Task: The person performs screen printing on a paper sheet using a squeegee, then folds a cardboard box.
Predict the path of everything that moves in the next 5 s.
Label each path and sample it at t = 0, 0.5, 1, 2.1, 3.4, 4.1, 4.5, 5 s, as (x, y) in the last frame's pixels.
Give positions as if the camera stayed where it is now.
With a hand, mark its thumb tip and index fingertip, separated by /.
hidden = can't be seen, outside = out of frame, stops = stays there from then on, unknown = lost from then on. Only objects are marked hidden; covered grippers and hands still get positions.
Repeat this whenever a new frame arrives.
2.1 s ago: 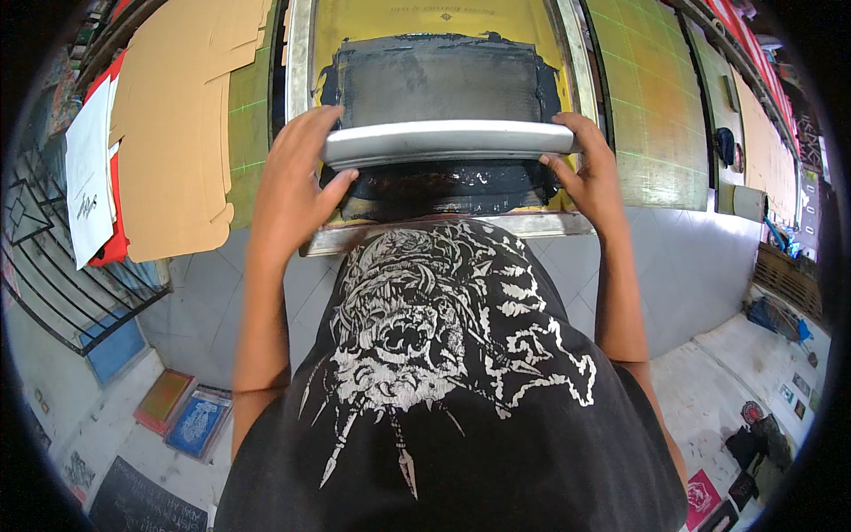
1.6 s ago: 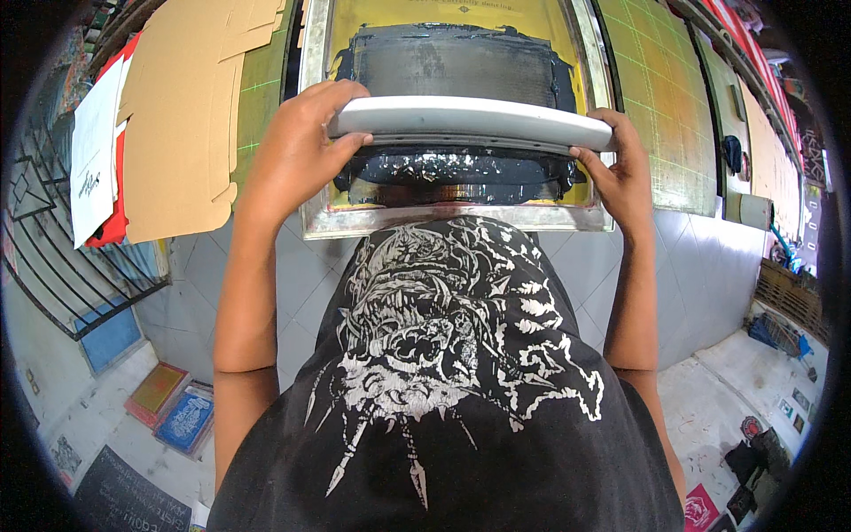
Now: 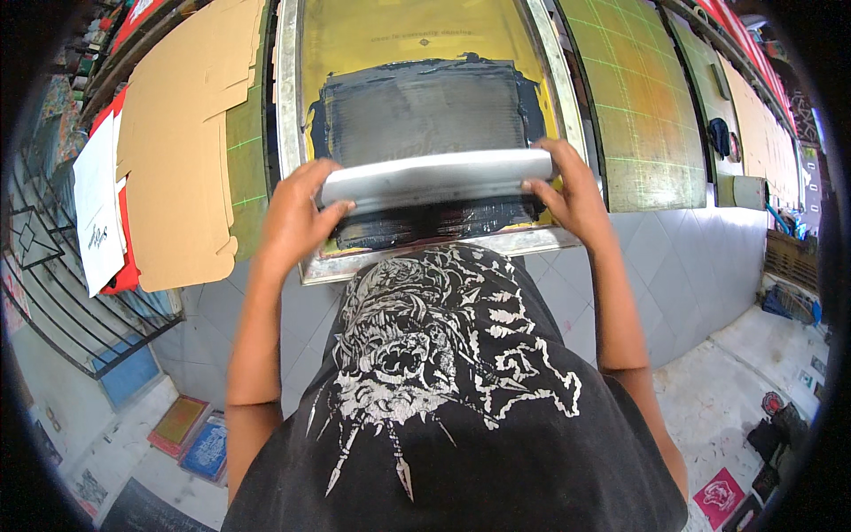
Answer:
aluminium squeegee: (436, 178) (423, 56) (436, 108) (451, 225) (675, 201) stops
metal screen printing frame with yellow mesh: (423, 90) (423, 90) (423, 90) (423, 90) (451, 76) (652, 91) (638, 82) (650, 79)
left hand: (348, 205)/(337, 173) (335, 80)/(327, 56) (330, 131)/(336, 106) (356, 257)/(362, 232) (288, 230)/(306, 232) (581, 166)/(568, 178) stops
right hand: (530, 183)/(539, 145) (511, 63)/(518, 34) (537, 120)/(526, 89) (535, 236)/(534, 210) (627, 192)/(612, 200) (717, 199)/(704, 200) (705, 185)/(694, 187) (712, 188)/(700, 198)

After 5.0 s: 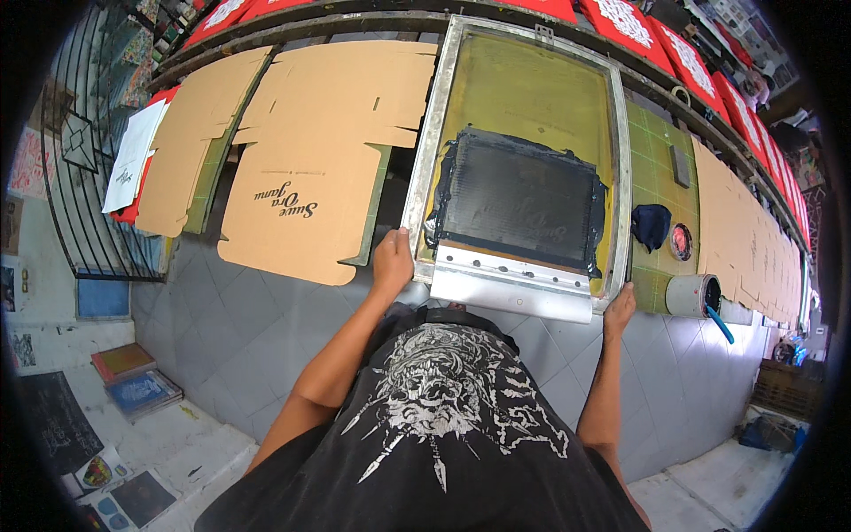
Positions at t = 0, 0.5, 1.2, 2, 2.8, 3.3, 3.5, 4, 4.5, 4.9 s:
flat cardboard box with printed logo: (319, 153) (319, 153) (319, 153) (320, 159) (311, 162) (336, 309) (410, 438) outside outside (671, 478)
left hand: (402, 227)/(403, 239) (407, 210)/(408, 223) (298, 250)/(292, 235) (243, 188)/(246, 196) (225, 203)/(240, 188) (191, 277)/(238, 274) (236, 316)/(294, 336) (402, 416)/(432, 429) (558, 488)/(565, 481) (638, 448)/(643, 436)
right hand: (630, 283)/(617, 296) (630, 262)/(622, 268) (651, 318)/(653, 313) (336, 277)/(345, 270) (317, 325)/(334, 308) (386, 510)/(408, 501) outside outside outside outside

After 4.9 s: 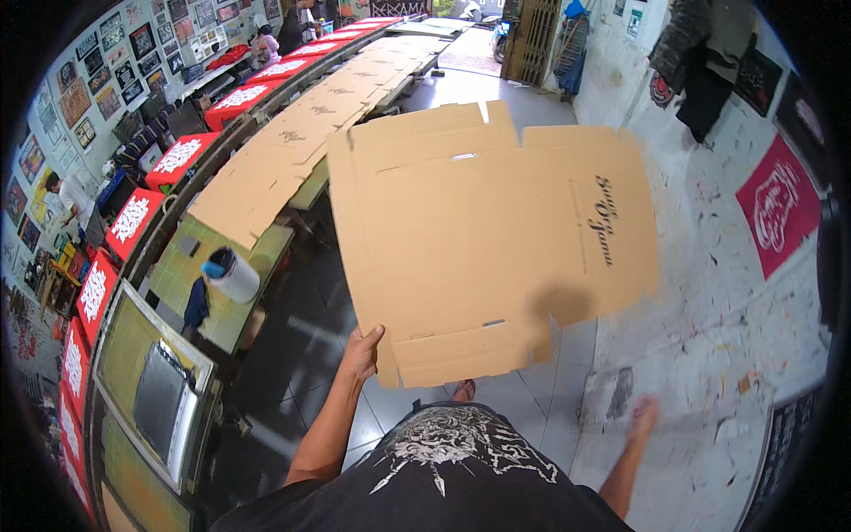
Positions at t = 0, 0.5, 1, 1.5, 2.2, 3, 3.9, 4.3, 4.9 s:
flat cardboard box with printed logo: (485, 239) (408, 116) (390, 68) (395, 61) (404, 46) (406, 47) (474, 7) hidden hidden
left hand: (381, 329)/(381, 314) (374, 184)/(372, 182) (378, 97)/(378, 99) (385, 79)/(386, 82) (401, 57)/(399, 61) (406, 50)/(398, 57) (495, 10)/(500, 13) (515, 15)/(518, 20) (569, 196)/(558, 209)
right hand: (648, 396)/(646, 391) (497, 239)/(495, 237) (552, 286)/(557, 292) (514, 107)/(517, 108) (498, 126)/(500, 129) (479, 104)/(480, 107) (446, 134)/(444, 138) (422, 170)/(420, 172) (414, 297)/(407, 309)

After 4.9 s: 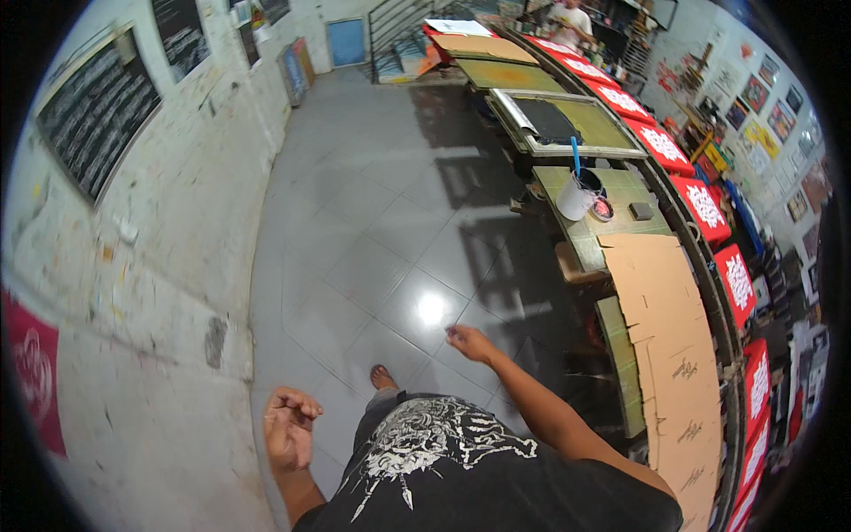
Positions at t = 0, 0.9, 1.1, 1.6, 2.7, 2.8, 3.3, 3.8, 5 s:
plain flat cardboard box: (484, 48) (484, 48) (484, 48) (484, 48) (475, 52) (472, 51) (479, 61) (503, 89) (504, 87)
left hand: (282, 409)/(299, 400) (289, 272)/(284, 278) (292, 226)/(288, 231) (384, 65)/(384, 70) (441, 46)/(443, 47) (438, 47)/(442, 49) (433, 48)/(440, 55) (459, 69)/(465, 72) (451, 67)/(465, 68)
right hand: (450, 343)/(451, 334) (433, 165)/(437, 169) (427, 164)/(432, 169) (410, 199)/(410, 206) (439, 55)/(442, 60) (445, 51)/(449, 56) (449, 61)/(455, 67) (473, 92)/(480, 102) (463, 91)/(479, 98)

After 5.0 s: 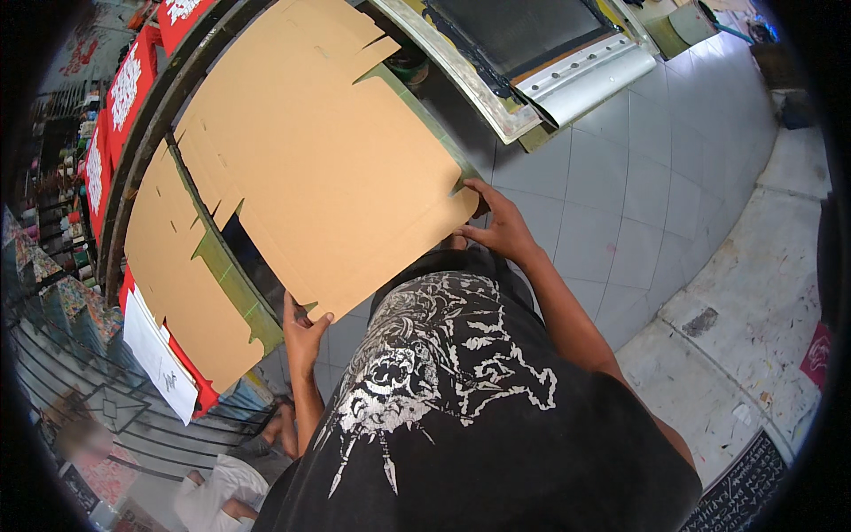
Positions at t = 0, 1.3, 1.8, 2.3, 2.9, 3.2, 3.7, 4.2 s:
plain flat cardboard box: (319, 153) (331, 159) (333, 157) (342, 158) (337, 173) (331, 176) (326, 186) (325, 192)
right hand: (460, 231)/(469, 181) (462, 240)/(470, 193) (463, 239)/(464, 199) stops

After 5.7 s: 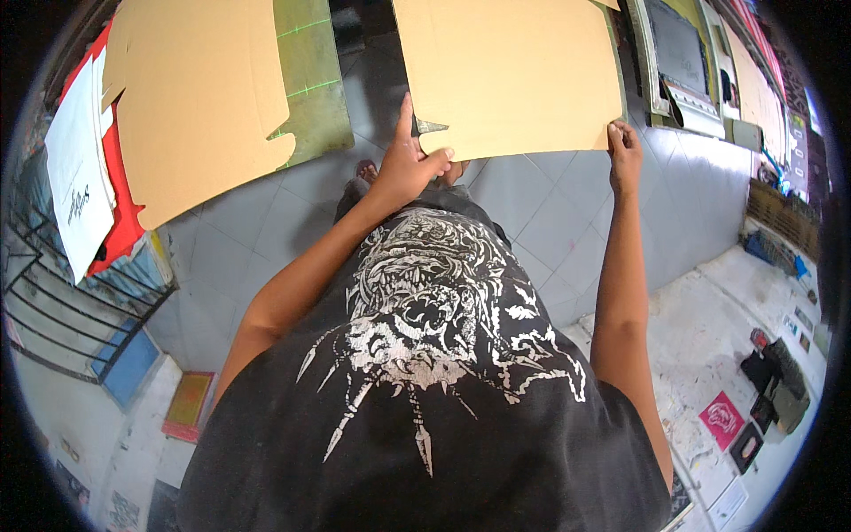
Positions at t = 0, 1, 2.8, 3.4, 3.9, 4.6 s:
plain flat cardboard box: (508, 53) (533, 67) outside stops
left hand: (444, 152)/(406, 99) (469, 146)/(435, 95) (327, 296)/(328, 295) (238, 306)/(232, 303) (157, 319)/(151, 310) (110, 216)/(86, 183)
right hand: (609, 128)/(610, 123) (626, 125)/(626, 123) (463, 189)/(459, 180) (158, 209)/(126, 188) (127, 178)/(102, 178) unknown

